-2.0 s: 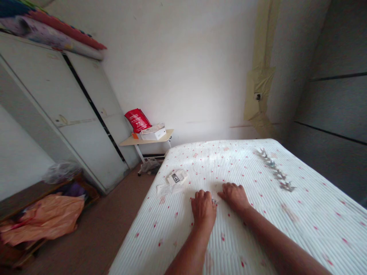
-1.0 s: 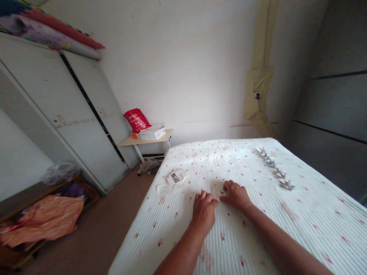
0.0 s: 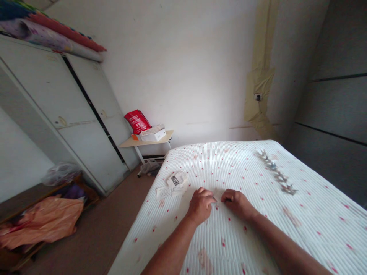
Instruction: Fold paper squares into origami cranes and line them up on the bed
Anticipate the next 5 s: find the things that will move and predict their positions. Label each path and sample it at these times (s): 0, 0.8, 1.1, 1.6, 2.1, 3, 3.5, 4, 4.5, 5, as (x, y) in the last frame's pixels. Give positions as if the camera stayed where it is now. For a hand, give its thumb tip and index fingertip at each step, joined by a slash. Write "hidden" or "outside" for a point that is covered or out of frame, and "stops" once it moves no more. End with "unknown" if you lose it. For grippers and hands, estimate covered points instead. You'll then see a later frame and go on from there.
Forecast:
left hand: (210, 202)/(216, 203) (212, 201)/(211, 199) (208, 200)/(208, 199) (204, 196)/(206, 196) (212, 199)/(207, 196) (206, 201)/(208, 198) (205, 202)/(208, 198) (212, 202)/(212, 196) (214, 203)/(214, 199) (213, 203)/(215, 201)
right hand: (229, 202)/(223, 205) (229, 201)/(224, 204) (230, 202)/(224, 204) (229, 201)/(224, 204) (222, 199)/(222, 200) (230, 195)/(230, 197) (233, 198)/(229, 195) (231, 200)/(225, 194) (231, 203)/(225, 191) (232, 202)/(228, 199)

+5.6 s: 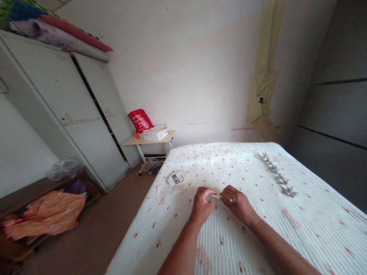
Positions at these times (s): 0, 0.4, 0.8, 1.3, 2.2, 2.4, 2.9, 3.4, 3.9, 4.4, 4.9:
left hand: (209, 201)/(215, 195) (216, 201)/(215, 198) (218, 200)/(216, 200) (214, 199)/(215, 192) (212, 192)/(212, 189) (210, 190)/(212, 189) (209, 191)/(212, 184) (214, 197)/(212, 185) (215, 198)/(213, 186) (215, 197)/(213, 186) (212, 194)/(213, 187)

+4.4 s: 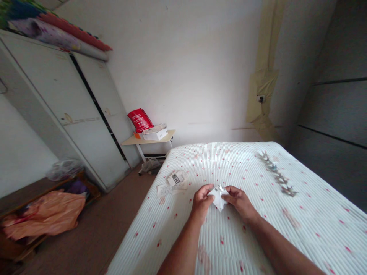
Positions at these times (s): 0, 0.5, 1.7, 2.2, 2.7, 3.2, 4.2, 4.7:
small white folded paper: (218, 197) (218, 196) (221, 198) (223, 193) (222, 198) (221, 206) (222, 202) (218, 200)
left hand: (215, 196)/(213, 186) (212, 194)/(213, 187) (212, 199)/(216, 199) (216, 197)/(216, 197) (215, 196)/(215, 196) (212, 203)/(216, 195) (216, 206)/(221, 208) (210, 200)/(212, 191)
right hand: (222, 195)/(222, 196) (224, 197)/(222, 201) (229, 198)/(229, 202) (231, 196)/(229, 198) (228, 197)/(228, 199) (232, 207)/(228, 205) (230, 206)/(226, 208) (226, 197)/(227, 201)

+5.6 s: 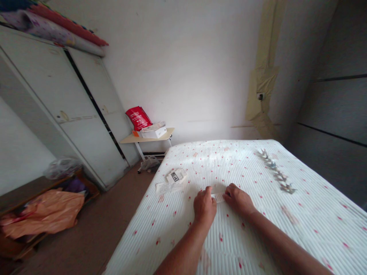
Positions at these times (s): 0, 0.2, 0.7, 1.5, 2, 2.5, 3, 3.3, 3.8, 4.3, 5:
left hand: (210, 199)/(210, 190) (211, 198)/(213, 196) (212, 199)/(214, 200) (212, 199)/(214, 201) (212, 199)/(214, 200) (214, 199)/(214, 197) (214, 201)/(213, 194) stops
right hand: (226, 194)/(228, 198) (226, 194)/(227, 198) (232, 189)/(231, 191) (228, 198)/(227, 192) (232, 191)/(226, 188) (228, 198)/(223, 202) (228, 199)/(223, 202) (228, 199)/(224, 202) (227, 198)/(223, 202) (226, 199)/(223, 199) (228, 199)/(222, 190)

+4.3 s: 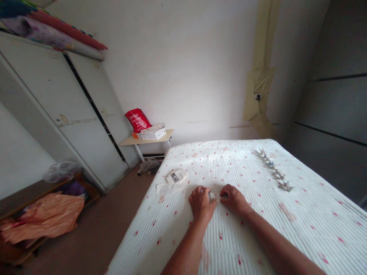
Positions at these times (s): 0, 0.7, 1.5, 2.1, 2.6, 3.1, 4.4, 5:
left hand: (213, 200)/(210, 191) (211, 202)/(210, 192) (210, 200)/(214, 197) (207, 199)/(213, 199) (203, 198)/(210, 197) (208, 200)/(213, 200) (207, 201)/(208, 204) (208, 199)/(205, 201)
right hand: (225, 199)/(222, 198) (228, 198)/(221, 190) (229, 200)/(222, 191) (228, 205)/(216, 198) (223, 203)/(219, 204) (222, 200)/(218, 202) (220, 198)/(221, 202) (220, 196)/(220, 199)

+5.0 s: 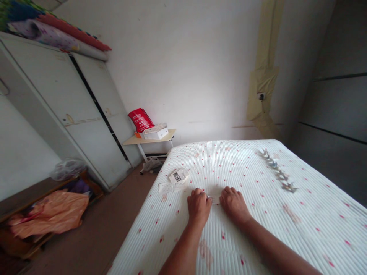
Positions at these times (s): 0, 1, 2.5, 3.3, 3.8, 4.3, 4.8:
left hand: (210, 199)/(207, 201) (208, 199)/(207, 200) (211, 201)/(209, 193) (208, 193)/(209, 194) (213, 194)/(211, 197) (213, 196)/(212, 200) (211, 198)/(212, 195)
right hand: (222, 196)/(223, 199) (223, 194)/(223, 197) (224, 194)/(220, 192) (222, 197)/(218, 190) (223, 193)/(224, 198) (223, 195)/(225, 200) (225, 195)/(224, 196)

